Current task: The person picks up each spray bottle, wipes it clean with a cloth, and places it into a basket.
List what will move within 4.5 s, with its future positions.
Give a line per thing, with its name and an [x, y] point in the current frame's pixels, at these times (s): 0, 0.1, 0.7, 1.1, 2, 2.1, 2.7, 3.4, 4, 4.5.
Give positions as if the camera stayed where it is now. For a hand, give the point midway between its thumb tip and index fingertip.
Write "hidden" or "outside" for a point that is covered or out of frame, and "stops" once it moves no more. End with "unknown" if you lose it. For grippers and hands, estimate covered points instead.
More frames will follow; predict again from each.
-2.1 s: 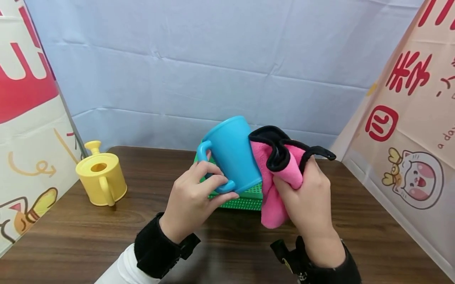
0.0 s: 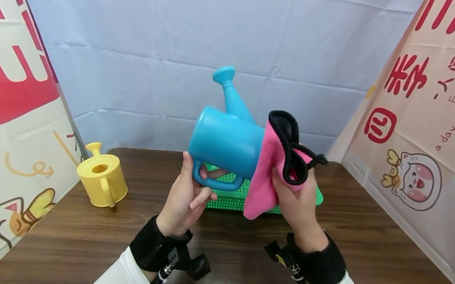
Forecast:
blue watering can: [227, 143] [228, 144] [239, 155] [221, 143] [241, 156] [239, 154] [225, 141] [249, 143] [250, 166] [252, 174]
pink cloth with black trim: [279, 163] [276, 164] [294, 156] [260, 168] [298, 162] [296, 163] [271, 175] [282, 183] [335, 156] [328, 158]
left hand: [201, 169] [198, 169] [209, 175] [196, 170] [209, 176] [208, 175] [200, 172] [223, 174] [251, 181] [250, 188]
right hand: [280, 159] [273, 162] [288, 152] [251, 171] [293, 153] [289, 153] [270, 164] [285, 158] [346, 144] [335, 145]

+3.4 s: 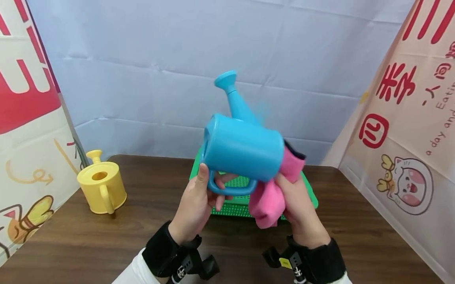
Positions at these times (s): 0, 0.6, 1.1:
blue watering can: [243, 148] [246, 170] [249, 179]
pink cloth with black trim: [277, 186] [326, 159] [319, 161]
left hand: [218, 177] [247, 186] [247, 193]
right hand: [279, 162] [336, 148] [326, 149]

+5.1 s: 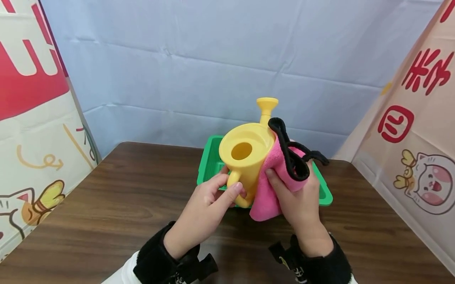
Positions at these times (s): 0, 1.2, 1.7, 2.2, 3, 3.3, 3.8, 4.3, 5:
yellow watering can: [246, 159] [240, 157] [250, 167] [228, 146] [248, 167] [231, 151] [248, 165] [233, 153] [230, 151]
pink cloth with black trim: [281, 170] [273, 168] [292, 164] [248, 164] [280, 170] [250, 163] [284, 170] [260, 162] [255, 167]
left hand: [248, 189] [246, 193] [247, 195] [244, 184] [249, 184] [241, 178] [247, 189] [243, 181] [249, 186]
right hand: [282, 159] [277, 152] [287, 161] [255, 163] [277, 158] [258, 163] [280, 156] [265, 157] [270, 159]

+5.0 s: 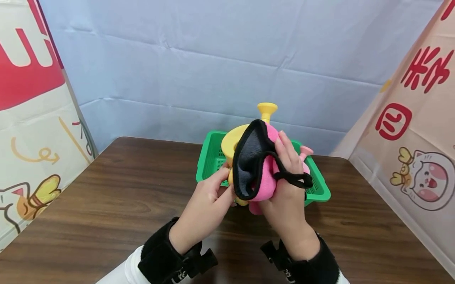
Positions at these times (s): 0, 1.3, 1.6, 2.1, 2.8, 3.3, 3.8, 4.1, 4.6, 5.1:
yellow watering can: [232, 144] [236, 148] [262, 164] [241, 156] [240, 150] [254, 160] [232, 137] [236, 139] [237, 145] [229, 132]
pink cloth with black trim: [256, 162] [261, 160] [304, 160] [275, 162] [268, 163] [291, 164] [246, 162] [256, 163] [263, 161] [244, 166]
left hand: [249, 181] [249, 180] [251, 189] [235, 170] [242, 175] [242, 165] [241, 174] [247, 182] [242, 178] [225, 165]
right hand: [270, 154] [271, 155] [299, 150] [276, 149] [273, 153] [284, 154] [257, 159] [267, 156] [270, 154] [255, 158]

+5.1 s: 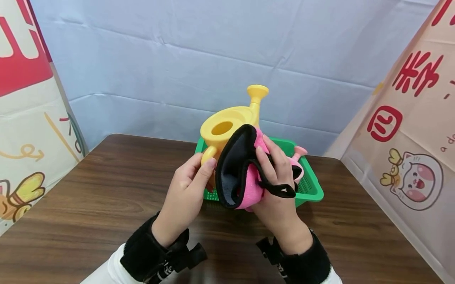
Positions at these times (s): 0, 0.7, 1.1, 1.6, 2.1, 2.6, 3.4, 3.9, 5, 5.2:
yellow watering can: [225, 133] [241, 147] [232, 140] [254, 165] [233, 158] [219, 156] [212, 153] [228, 163] [212, 149] [222, 159]
pink cloth with black trim: [241, 168] [287, 161] [251, 164] [297, 164] [266, 166] [254, 172] [245, 172] [265, 167] [242, 182] [257, 174]
left hand: [221, 167] [222, 167] [227, 171] [238, 191] [231, 190] [245, 189] [238, 183] [234, 192] [233, 177] [232, 187]
right hand: [252, 160] [278, 154] [258, 161] [288, 158] [266, 157] [262, 162] [252, 167] [269, 154] [249, 179] [265, 168]

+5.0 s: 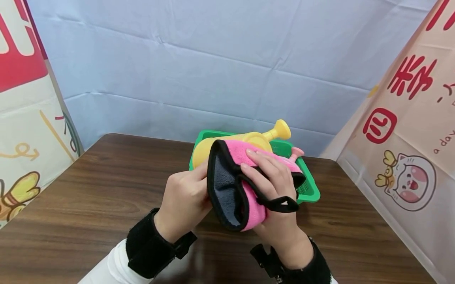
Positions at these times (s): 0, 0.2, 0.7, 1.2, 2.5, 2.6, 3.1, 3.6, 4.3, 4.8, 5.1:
yellow watering can: [210, 150] [220, 160] [240, 161] [246, 174] [259, 169] [261, 168] [246, 164] [247, 166] [244, 154] [249, 167] [253, 177]
pink cloth with black trim: [240, 183] [255, 175] [282, 160] [298, 152] [309, 151] [310, 151] [289, 150] [311, 152] [285, 160] [311, 161] [322, 152]
left hand: [231, 178] [230, 188] [224, 167] [224, 175] [242, 178] [244, 190] [233, 194] [238, 195] [226, 167] [221, 159] [220, 166]
right hand: [246, 180] [263, 170] [287, 149] [307, 142] [311, 142] [312, 143] [293, 144] [323, 139] [286, 150] [308, 150] [325, 142]

